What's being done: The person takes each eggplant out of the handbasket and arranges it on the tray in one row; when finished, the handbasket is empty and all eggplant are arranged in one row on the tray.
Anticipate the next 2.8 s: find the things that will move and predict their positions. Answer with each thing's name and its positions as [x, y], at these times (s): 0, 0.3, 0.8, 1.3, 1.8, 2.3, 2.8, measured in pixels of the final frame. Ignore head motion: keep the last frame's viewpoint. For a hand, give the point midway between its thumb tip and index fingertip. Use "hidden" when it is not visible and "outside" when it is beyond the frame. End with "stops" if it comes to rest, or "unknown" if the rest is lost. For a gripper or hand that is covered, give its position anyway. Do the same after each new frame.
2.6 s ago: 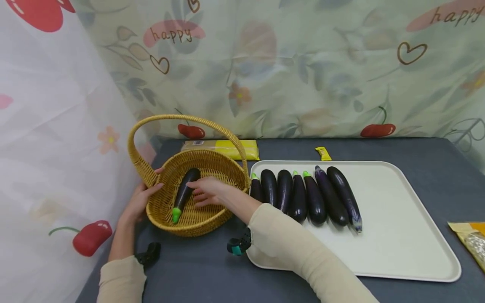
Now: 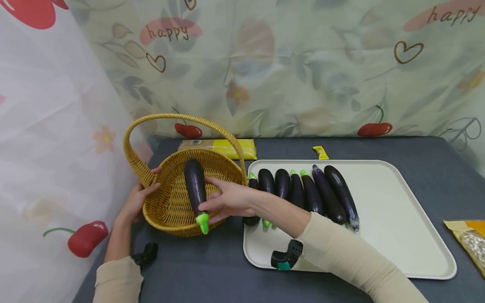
dark purple eggplant with green stem: [197, 193] [219, 208] [270, 212] [341, 184] [359, 187] [357, 191] [356, 193]
right hand: [204, 190] [227, 203] [277, 208] [342, 183] [363, 186] [357, 187] [354, 184]

